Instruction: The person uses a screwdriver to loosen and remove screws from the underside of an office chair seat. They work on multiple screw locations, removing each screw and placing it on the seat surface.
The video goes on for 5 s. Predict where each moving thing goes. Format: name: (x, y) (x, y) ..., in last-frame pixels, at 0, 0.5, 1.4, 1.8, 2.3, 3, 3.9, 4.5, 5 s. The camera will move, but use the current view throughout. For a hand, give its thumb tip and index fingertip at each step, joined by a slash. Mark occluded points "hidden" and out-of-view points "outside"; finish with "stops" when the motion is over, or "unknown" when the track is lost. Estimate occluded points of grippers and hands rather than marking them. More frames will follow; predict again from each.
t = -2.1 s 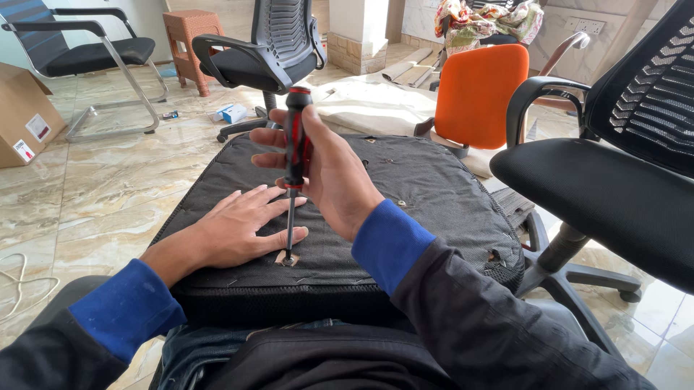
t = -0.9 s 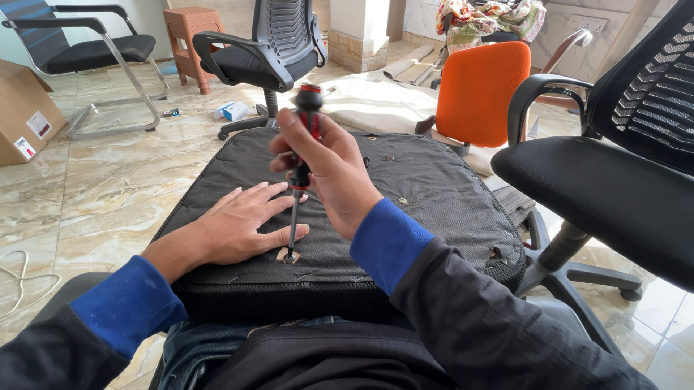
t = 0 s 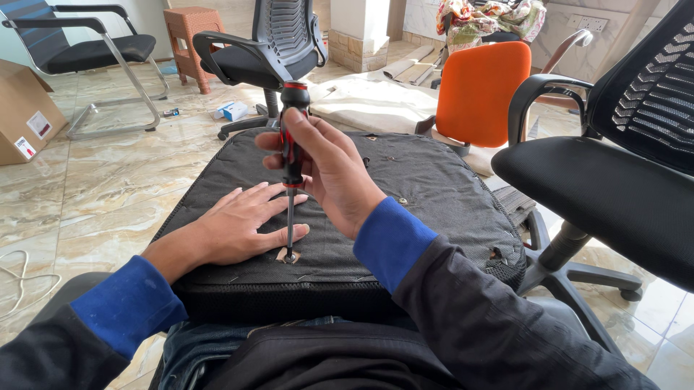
red and black screwdriver: (293, 164) (291, 166) (292, 164) (302, 166) (301, 165) (298, 166) (296, 165) (310, 168) (308, 167)
right hand: (301, 118)/(282, 131) (280, 125)/(274, 135) (304, 116)/(278, 125) (328, 107)/(288, 120) (313, 105)/(283, 120) (289, 121)/(293, 116) (292, 116)/(285, 121) (307, 109)/(294, 116) (321, 108)/(295, 116)

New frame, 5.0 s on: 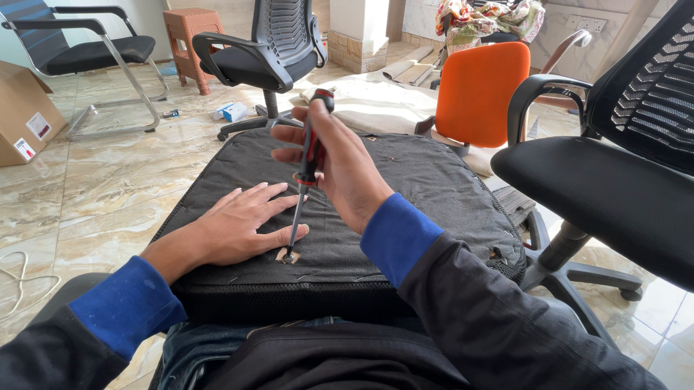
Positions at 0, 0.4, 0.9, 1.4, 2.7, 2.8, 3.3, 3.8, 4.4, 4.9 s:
red and black screwdriver: (308, 167) (315, 169) (307, 167) (308, 167) (293, 163) (286, 163) (288, 163) (291, 165) (293, 167) (298, 170)
right hand: (321, 108)/(295, 116) (302, 116)/(298, 122) (300, 114)/(287, 120) (315, 103)/(285, 116) (320, 101)/(274, 113) (297, 116)/(272, 130) (302, 112)/(267, 122) (297, 109)/(273, 118) (288, 116)/(287, 117) (282, 125)/(285, 118)

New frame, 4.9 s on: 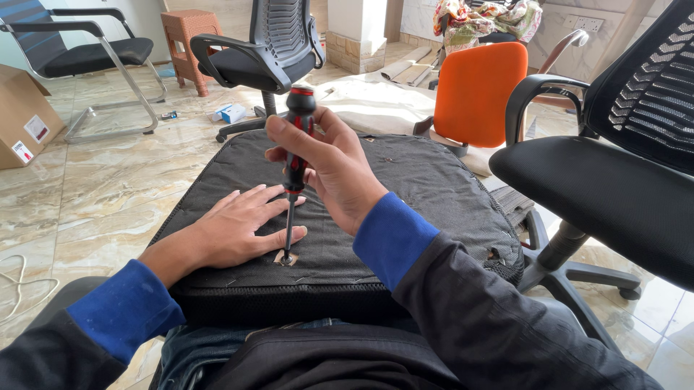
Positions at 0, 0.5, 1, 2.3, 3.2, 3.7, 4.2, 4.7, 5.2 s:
red and black screwdriver: (295, 171) (298, 170) (292, 170) (290, 168) (293, 166) (301, 167) (307, 170) stops
right hand: (279, 126)/(282, 119) (278, 118)/(276, 128) (275, 126)/(277, 118) (281, 121)/(278, 123) (296, 104)/(276, 109) (307, 104)/(276, 111) (297, 108)/(288, 112) stops

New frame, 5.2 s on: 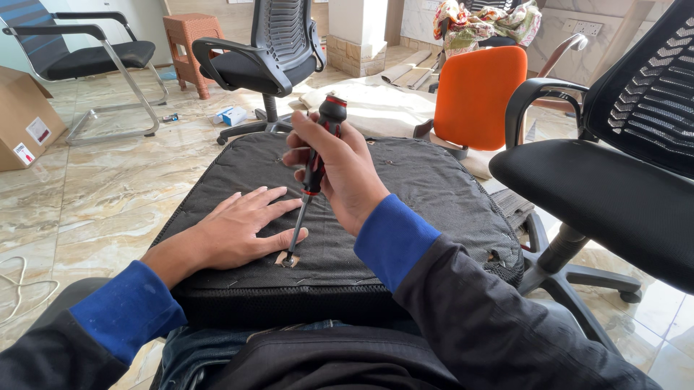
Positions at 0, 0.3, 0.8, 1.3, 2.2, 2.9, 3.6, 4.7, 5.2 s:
red and black screwdriver: (314, 173) (304, 170) (296, 169) (293, 169) (300, 170) (294, 171) (301, 171) (294, 169) (290, 170)
right hand: (299, 113)/(297, 125) (319, 114)/(297, 117) (308, 110)/(284, 120) (299, 112)/(276, 119) (308, 107)/(288, 119) (285, 125)/(288, 121) (307, 109)/(283, 116) (300, 115)/(281, 124) (296, 117)/(279, 122)

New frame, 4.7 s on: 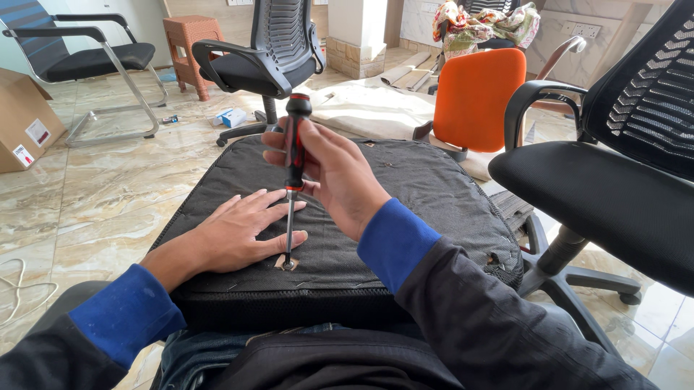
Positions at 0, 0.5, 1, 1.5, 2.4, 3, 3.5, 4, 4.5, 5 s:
right hand: (299, 117)/(280, 126) (296, 119)/(279, 124) (308, 115)/(278, 115) (304, 124)/(281, 127) (319, 112)/(288, 119) (301, 117)/(287, 126) (301, 120)/(285, 123) (307, 118)/(290, 125) (301, 128)/(299, 128) (303, 122)/(300, 128)

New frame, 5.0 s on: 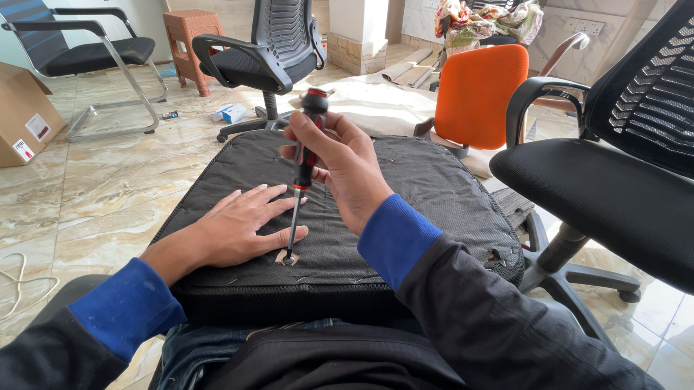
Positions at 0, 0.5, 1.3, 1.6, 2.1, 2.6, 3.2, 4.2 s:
red and black screwdriver: (304, 170) (303, 170) (294, 168) (319, 173) (302, 169) (296, 169) (302, 170) (316, 173)
right hand: (303, 118)/(300, 123) (297, 122)/(301, 120) (297, 107)/(280, 123) (306, 117)/(298, 120) (291, 129)/(298, 121) (291, 121)/(292, 126) (296, 116)/(284, 119) (299, 118)/(298, 119)

